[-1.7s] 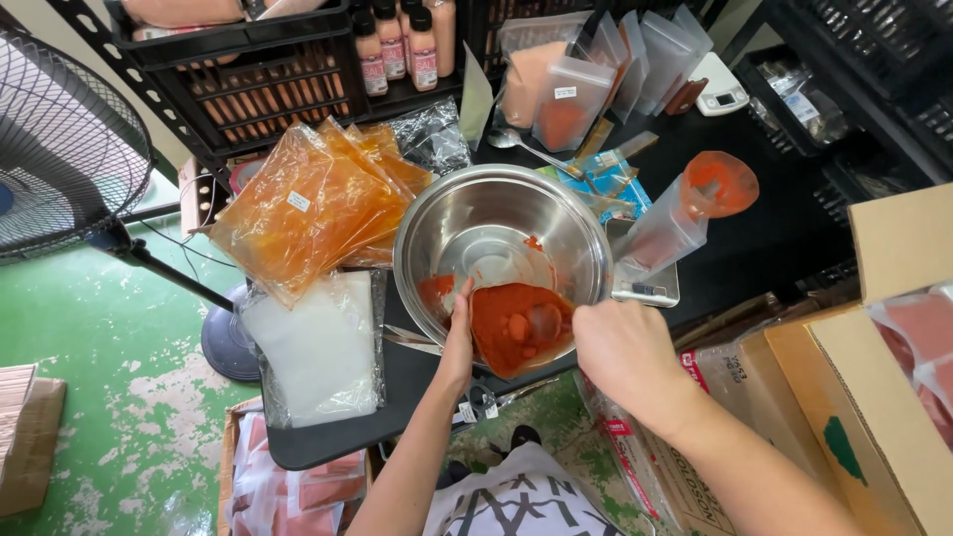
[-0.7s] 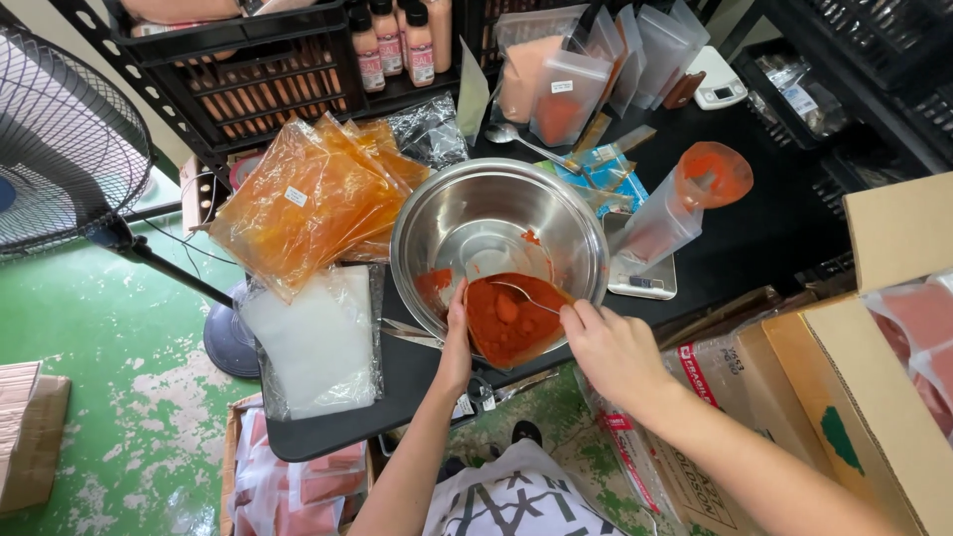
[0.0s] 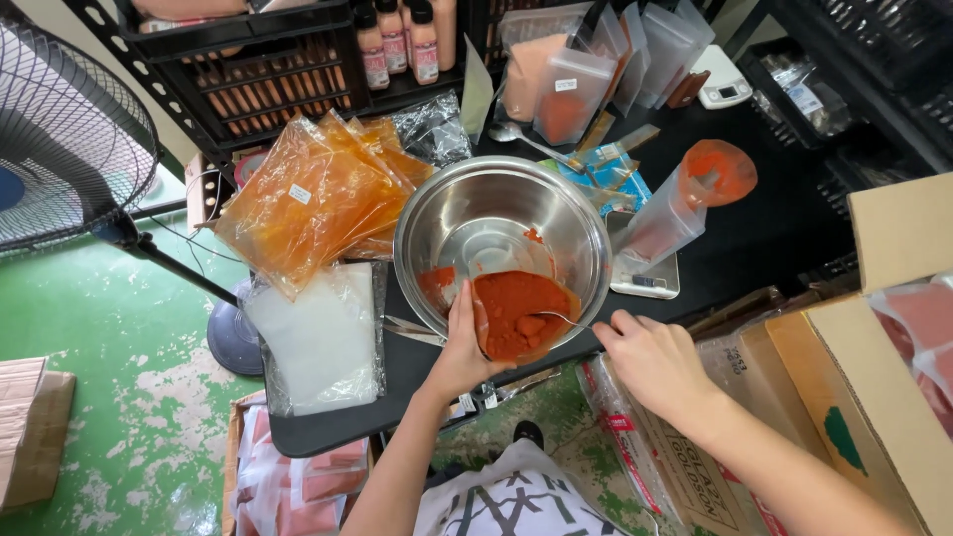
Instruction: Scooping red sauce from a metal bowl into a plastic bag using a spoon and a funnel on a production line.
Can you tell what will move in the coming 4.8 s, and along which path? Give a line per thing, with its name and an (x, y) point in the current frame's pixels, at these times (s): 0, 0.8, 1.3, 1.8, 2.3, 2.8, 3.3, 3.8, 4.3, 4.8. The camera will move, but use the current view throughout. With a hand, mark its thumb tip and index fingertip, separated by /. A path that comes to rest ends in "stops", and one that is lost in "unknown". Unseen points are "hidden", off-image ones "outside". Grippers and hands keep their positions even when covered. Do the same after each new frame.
metal spoon: (575, 323) (574, 330) (556, 306) (546, 318) (551, 323) (543, 339) (571, 326) (703, 222) (757, 192) (745, 202)
right hand: (611, 342)/(605, 335) (597, 342)/(599, 345) (590, 323)/(584, 323) (573, 329)/(569, 333) (565, 351)/(562, 348) (580, 365)/(570, 356) (626, 351)/(610, 334) (754, 251)/(740, 239) (787, 220)/(785, 216) (763, 223)/(763, 213)

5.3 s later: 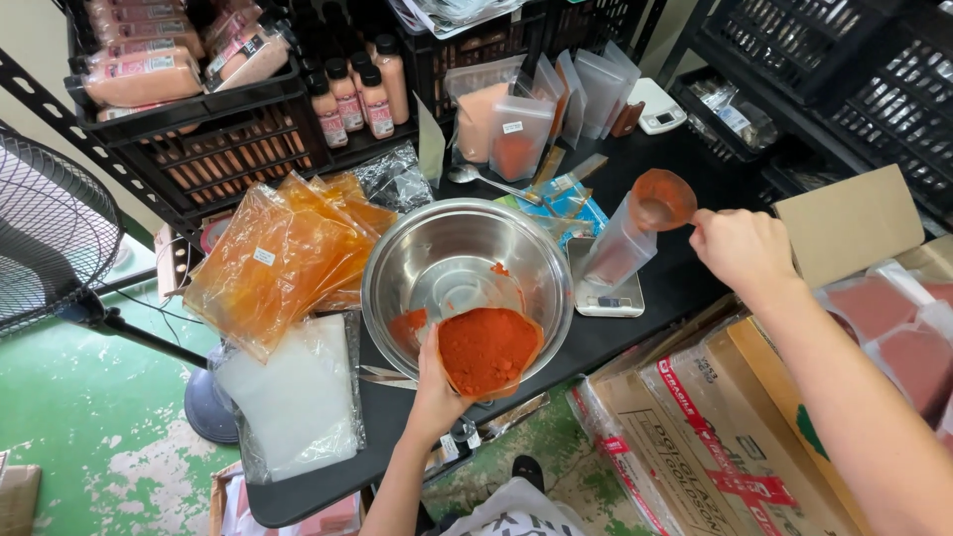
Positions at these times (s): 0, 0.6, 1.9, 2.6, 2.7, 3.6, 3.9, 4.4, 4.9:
metal spoon: (681, 219) (524, 340) (573, 308) (692, 215) (696, 215) (559, 332) (510, 355) (506, 383) (526, 365)
right hand: (707, 231)/(705, 231) (554, 375)/(545, 361) (628, 325)/(622, 312) (724, 237)/(720, 228) (720, 237)/(720, 232) (603, 358)/(589, 350) (536, 394)/(526, 377) (534, 399)/(526, 393) (568, 382)/(557, 374)

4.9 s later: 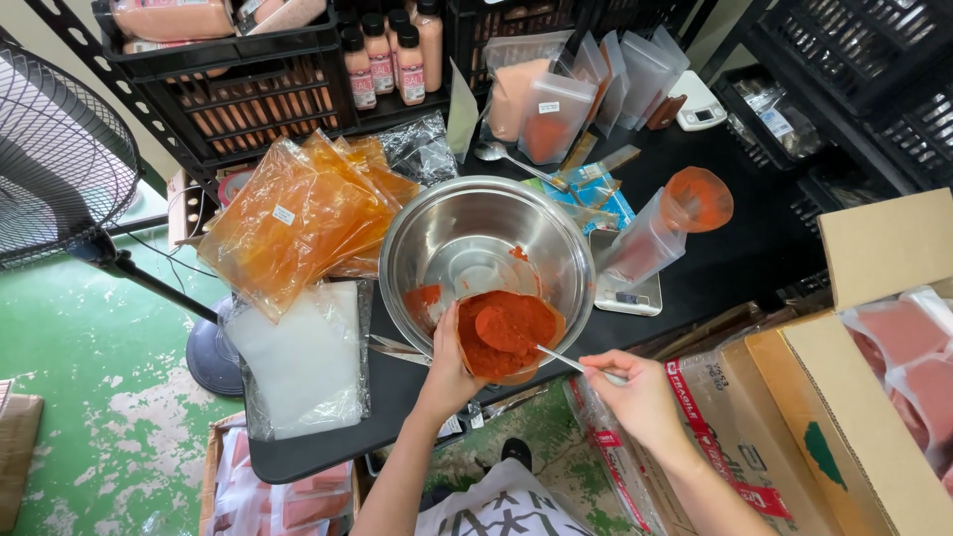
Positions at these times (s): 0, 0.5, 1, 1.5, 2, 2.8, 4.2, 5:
metal spoon: (545, 351) (663, 275) (740, 220) (720, 229) (671, 258) (509, 364) (737, 216) (728, 222)
right hand: (586, 373)/(576, 364) (721, 307)/(709, 295) (777, 244)/(772, 237) (746, 249)/(742, 241) (715, 295)/(705, 276) (533, 392)/(526, 378) (789, 247)/(780, 236) (754, 248)/(750, 239)

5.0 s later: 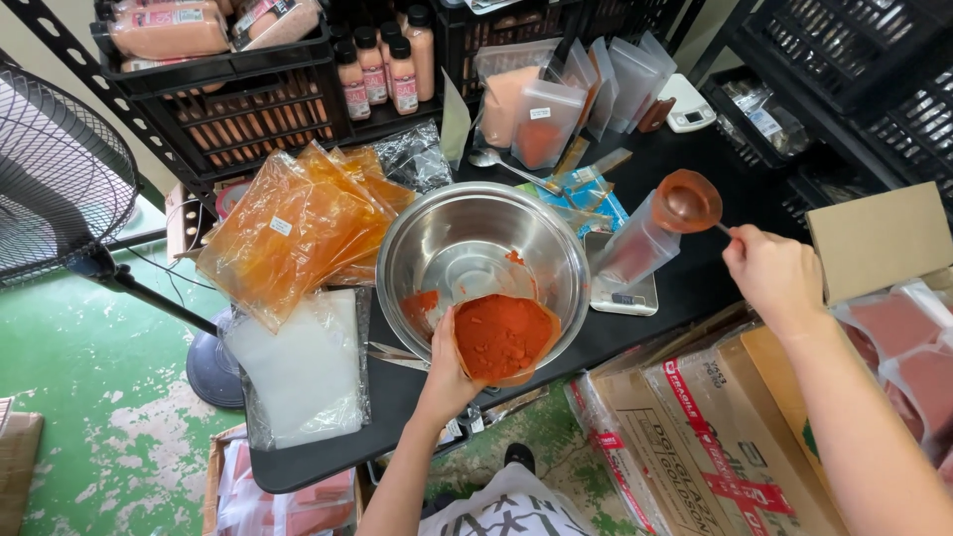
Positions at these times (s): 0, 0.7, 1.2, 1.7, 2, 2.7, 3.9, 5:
metal spoon: (715, 222) (534, 338) (498, 370) (526, 354) (548, 344) (739, 217) (767, 219) (786, 212)
open bag of red powder: (505, 337) (502, 342) (502, 338) (502, 339) (502, 339) (504, 338) (549, 310) (549, 310)
red-stained plastic funnel: (686, 203) (686, 203) (686, 203) (686, 203) (686, 203) (686, 203) (686, 203) (697, 184)
left hand: (505, 373)/(451, 306) (500, 373)/(449, 296) (506, 372)/(454, 306) (502, 377)/(449, 298) (503, 375)/(449, 297) (508, 372)/(454, 304) (566, 304)/(526, 224) (681, 210)/(672, 207)
right hand: (740, 246)/(737, 238) (563, 367)/(557, 364) (520, 399)/(512, 389) (561, 377)/(552, 366) (592, 362)/(584, 350) (795, 247)/(779, 236) (805, 264)/(797, 258) (830, 267)/(822, 259)

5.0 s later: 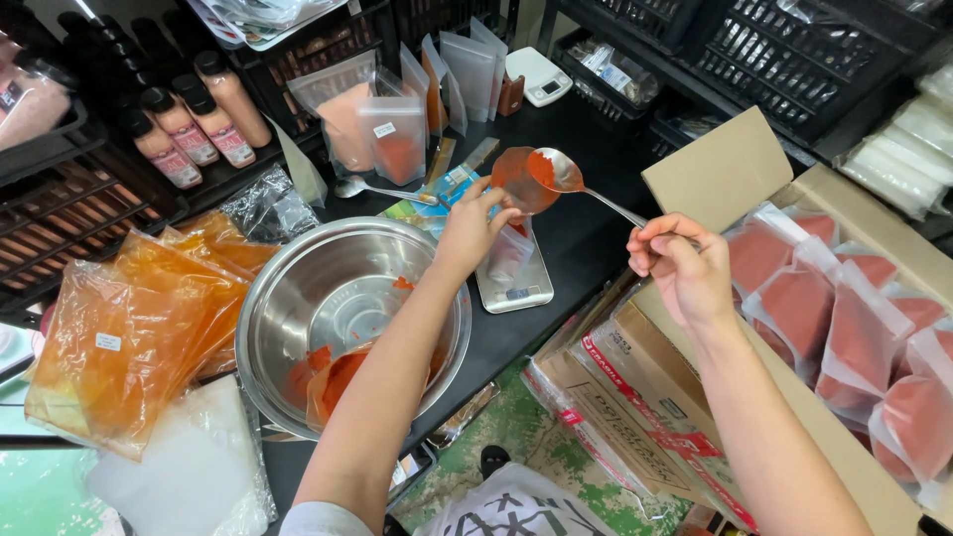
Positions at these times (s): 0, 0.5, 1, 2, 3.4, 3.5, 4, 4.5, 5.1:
metal spoon: (599, 197) (592, 201) (584, 202) (577, 206) (481, 319) (447, 333) (418, 327) stops
red-stained plastic funnel: (523, 180) (535, 183) (531, 183) (530, 184) (355, 267) (345, 292) (360, 317) stops
translucent zip pouch: (509, 250) (509, 250) (509, 250) (509, 250) (509, 250) (509, 250) (509, 250) (514, 292) (497, 345)
left hand: (518, 210)/(510, 207) (529, 212)/(522, 210) (524, 211)/(517, 210) (521, 211)/(515, 211) (352, 286)/(348, 281) (342, 313)/(337, 308) (347, 312)/(344, 307) (464, 281)/(468, 257) (484, 324)/(478, 328)
right hand: (652, 242)/(642, 236) (637, 229)/(624, 225) (630, 221)/(614, 216) (617, 224)/(599, 221) (520, 325)/(503, 318) (478, 347)/(462, 342) (491, 301)/(493, 277) (538, 300)/(542, 305) (489, 339)/(494, 330)

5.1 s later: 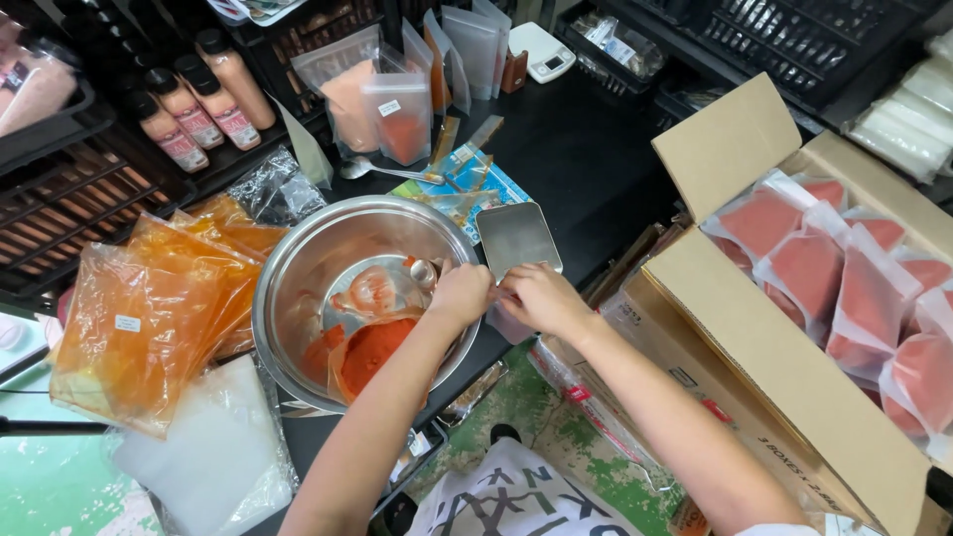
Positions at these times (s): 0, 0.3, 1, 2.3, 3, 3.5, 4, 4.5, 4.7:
metal spoon: (427, 283) (427, 283) (427, 283) (427, 283) (427, 283) (427, 283) (417, 299) (419, 280) (423, 258)
open bag of red powder: (372, 356) (372, 356) (372, 356) (372, 356) (372, 356) (372, 356) (324, 406) (347, 389) (330, 363)
translucent zip pouch: (506, 313) (503, 317) (506, 313) (591, 196) (571, 214) stops
left hand: (493, 293)/(488, 297) (486, 290)/(485, 290) (489, 291)/(483, 276) (527, 229)/(525, 178) (301, 315)/(299, 307) (277, 422)/(282, 413) (286, 383)/(306, 380) (383, 411)/(402, 434) (351, 385)/(369, 405)
right hand: (500, 304)/(504, 295) (494, 299)/(505, 294) (502, 299)/(512, 292) (596, 206)/(602, 209) (287, 359)/(272, 329) (367, 489)/(373, 484) (412, 310)/(424, 312) (431, 290)/(425, 283) (449, 260)/(443, 256)

